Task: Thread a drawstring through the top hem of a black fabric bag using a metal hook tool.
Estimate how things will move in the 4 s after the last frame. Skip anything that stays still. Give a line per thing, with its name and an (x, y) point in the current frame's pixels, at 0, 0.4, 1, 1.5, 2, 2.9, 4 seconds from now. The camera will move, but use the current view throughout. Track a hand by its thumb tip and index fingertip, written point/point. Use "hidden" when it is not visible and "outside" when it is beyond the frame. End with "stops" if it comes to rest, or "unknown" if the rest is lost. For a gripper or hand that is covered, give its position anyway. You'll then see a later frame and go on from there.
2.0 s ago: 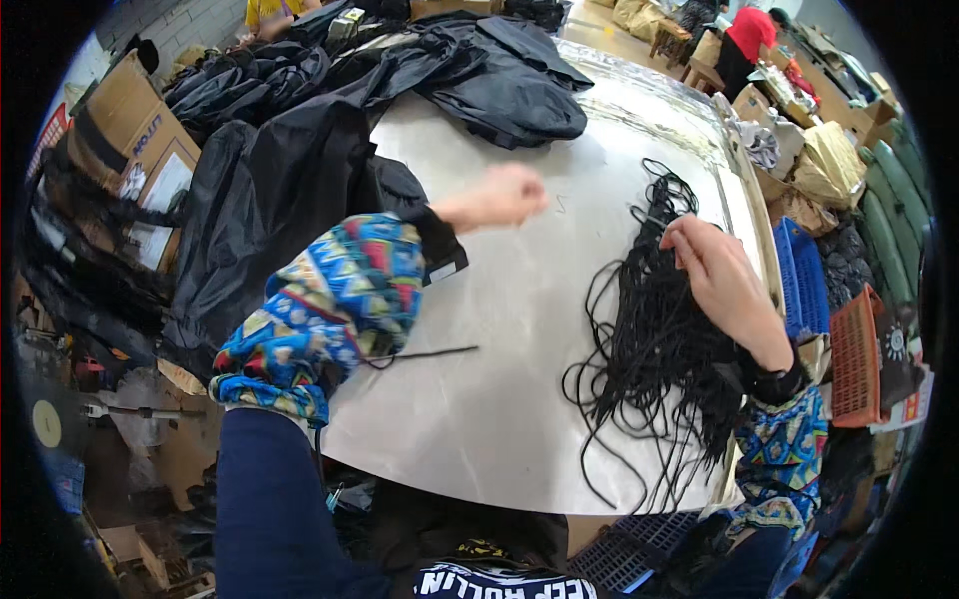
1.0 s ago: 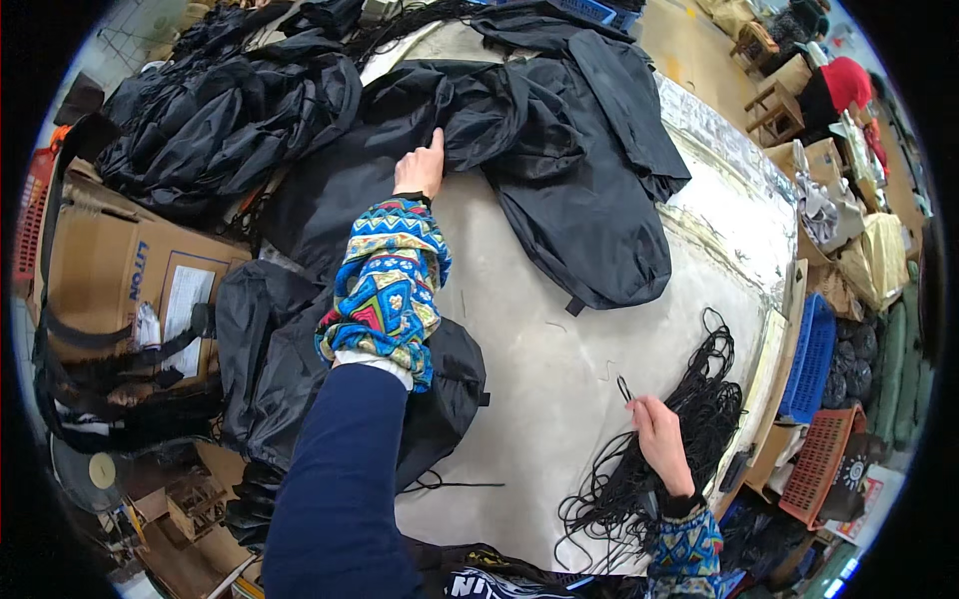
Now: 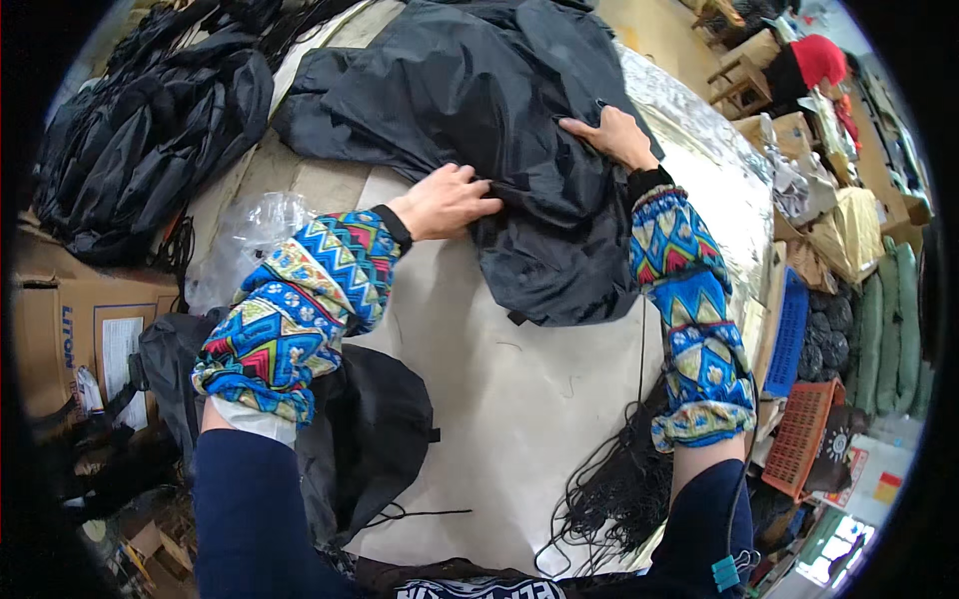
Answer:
metal hook tool: hidden hidden hidden hidden (575, 17) (551, 0) hidden
black fabric bag: hidden hidden hidden hidden hidden (467, 394) (535, 134)
stack of black fabric bags: (487, 135) (512, 213) (561, 325) stops
black drawstring: (643, 344) hidden hidden hidden (543, 30) (594, 120) (809, 512)
left hand: (468, 224)/(501, 205) (562, 335)/(563, 327) unknown
right hand: (572, 128)/(610, 130) (596, 228)/(588, 195) (812, 233)/(805, 204) unknown

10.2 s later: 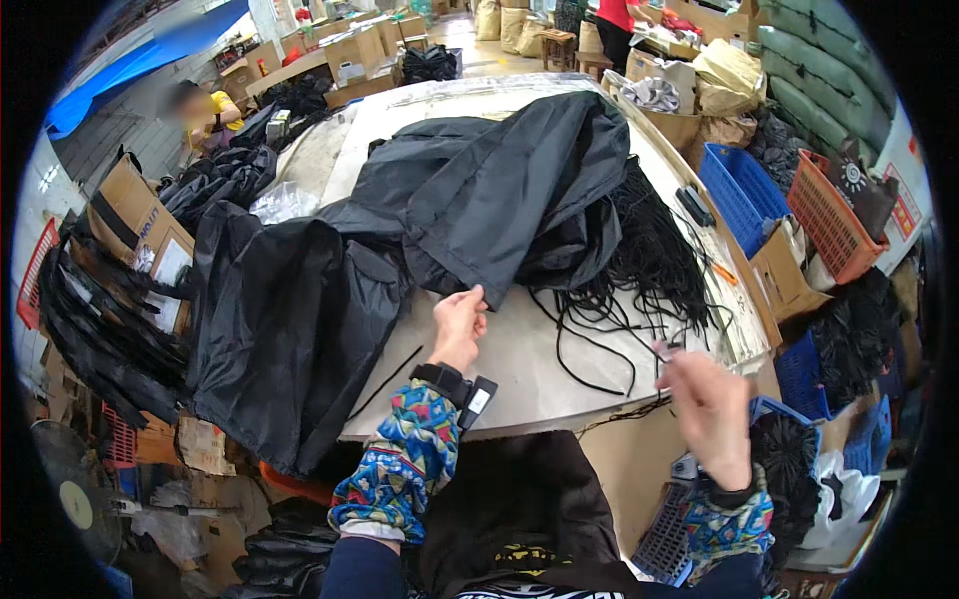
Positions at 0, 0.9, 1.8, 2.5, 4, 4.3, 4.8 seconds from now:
metal hook tool: (661, 353) (510, 362) (538, 410) (511, 433) (592, 430) hidden hidden
black fabric bag: (509, 195) (553, 277) (500, 330) (519, 329) (528, 347) (545, 338) (581, 346)
black drawstring: (629, 410) (631, 408) (545, 414) (529, 433) (584, 426) (622, 405) (758, 348)
left hand: (480, 287)/(481, 295) (485, 373)/(479, 353) (492, 421)/(504, 426) (496, 415)/(507, 415) (499, 392)/(515, 402) (556, 398)/(569, 407) (539, 422)/(547, 407)
right hand: (674, 375)/(673, 359) (519, 388)/(521, 376) (543, 428)/(533, 403) (540, 460)/(523, 437) (620, 439)/(609, 453) (591, 422)/(579, 436) (743, 364)/(720, 347)

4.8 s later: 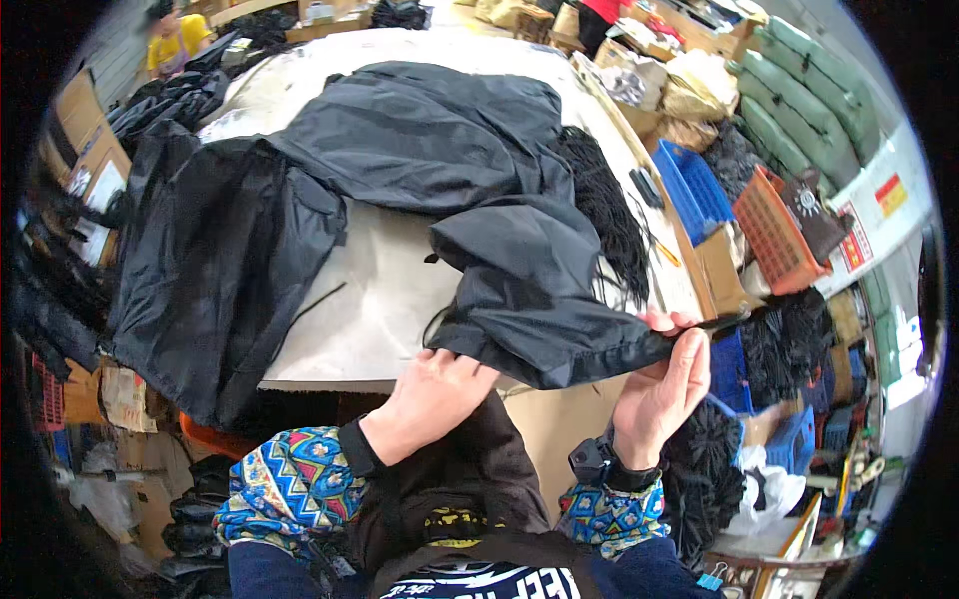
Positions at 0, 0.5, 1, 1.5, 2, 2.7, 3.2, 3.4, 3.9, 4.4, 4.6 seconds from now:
metal hook tool: hidden hidden (439, 370) (486, 306) (511, 407) (547, 391) (561, 380) (513, 413) (518, 405) (532, 421) (543, 402)
black fabric bag: (532, 299) (435, 277) (461, 302) (443, 291) (498, 298) (527, 296) (516, 296) (528, 299) (531, 301) (520, 281) (544, 318)
black drawstring: (716, 322) (580, 431) hidden hidden hidden hidden (538, 426) (522, 427) (526, 418) (488, 391) (554, 466)
left hand: (475, 382)/(484, 366) (354, 345)/(368, 318) (332, 297)/(372, 292) (413, 370)/(408, 370) (455, 361)/(445, 354) (493, 377)/(498, 379) (481, 375)/(495, 383) (500, 380)/(512, 383) (494, 377)/(509, 381) (433, 319)/(442, 324) (524, 415)/(524, 412)
right hand: (700, 336)/(676, 317) (717, 375)/(710, 366) (475, 386)/(475, 375) (493, 306)/(491, 321) (516, 426)/(518, 409) (540, 409)/(531, 393) (562, 395)/(560, 371) (533, 441)/(536, 415) (533, 431)/(538, 407) (557, 434)/(557, 418) (557, 444)/(554, 437)

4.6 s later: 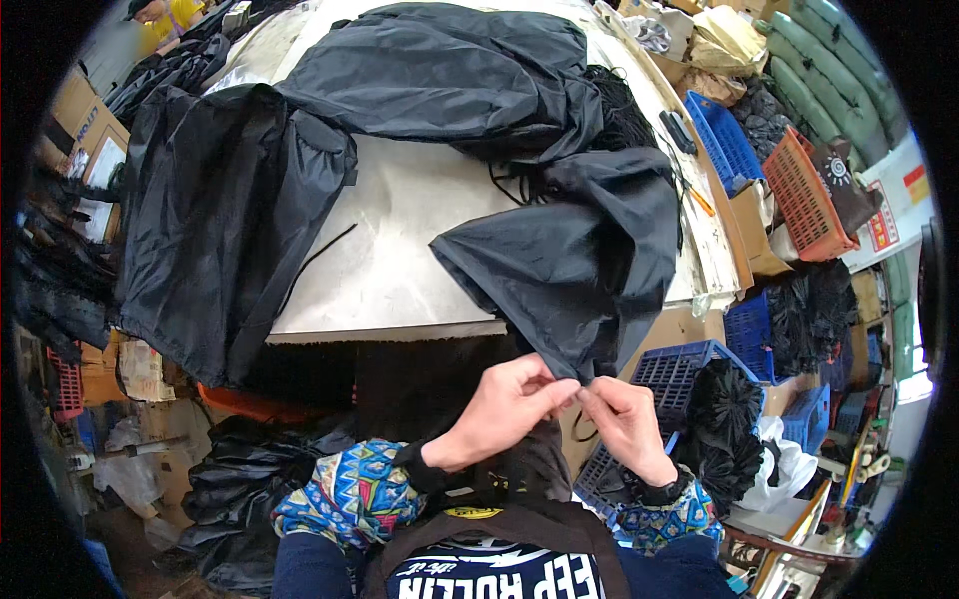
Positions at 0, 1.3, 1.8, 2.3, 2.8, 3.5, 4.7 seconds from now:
metal hook tool: (574, 354) (677, 143) hidden hidden hidden (564, 287) (470, 317)
black fabric bag: (577, 262) (587, 263) (558, 262) (528, 176) (367, 162) (462, 183) (408, 166)
black drawstring: (580, 424) (685, 126) (569, 235) (480, 315) (476, 306) (357, 294) (357, 294)
left hand: (554, 366)/(553, 364) (535, 331)/(536, 304) (452, 298)/(423, 273) (313, 85)/(340, 113) (347, 273)/(352, 255) (313, 275)/(272, 213) (301, 188)/(302, 146)
right hand: (585, 400)/(583, 393) (656, 186)/(642, 153) unknown

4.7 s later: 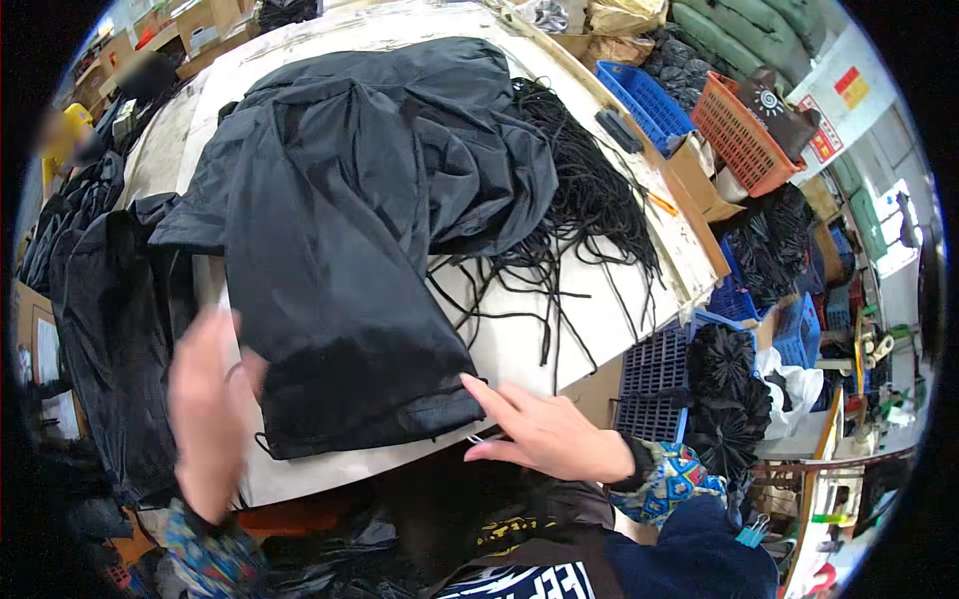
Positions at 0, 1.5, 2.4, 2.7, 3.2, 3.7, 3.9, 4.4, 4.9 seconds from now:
metal hook tool: (479, 439) (619, 412) (639, 421) (669, 423) (727, 425) (555, 489) (552, 478) (510, 474) (517, 491)
black fabric bag: (345, 285) (304, 300) stops
black drawstring: hidden (577, 381) (573, 394) (572, 417) (656, 415) (540, 407) (540, 415) (530, 430) (520, 440)
left hand: (245, 362)/(223, 315) (617, 538)/(632, 546) (783, 587)/(786, 579) (559, 469)/(558, 444) outside (530, 512)/(537, 502) (519, 508)/(526, 493) (486, 492)/(492, 478) (503, 505)/(506, 492)
right hand: (489, 438)/(482, 375) (579, 436)/(576, 430) (584, 441)/(582, 434) (580, 464)/(580, 455) (688, 461)/(663, 438) (532, 501)/(515, 492) (517, 506)/(502, 501) (529, 491)/(519, 484) (545, 489)/(536, 487)

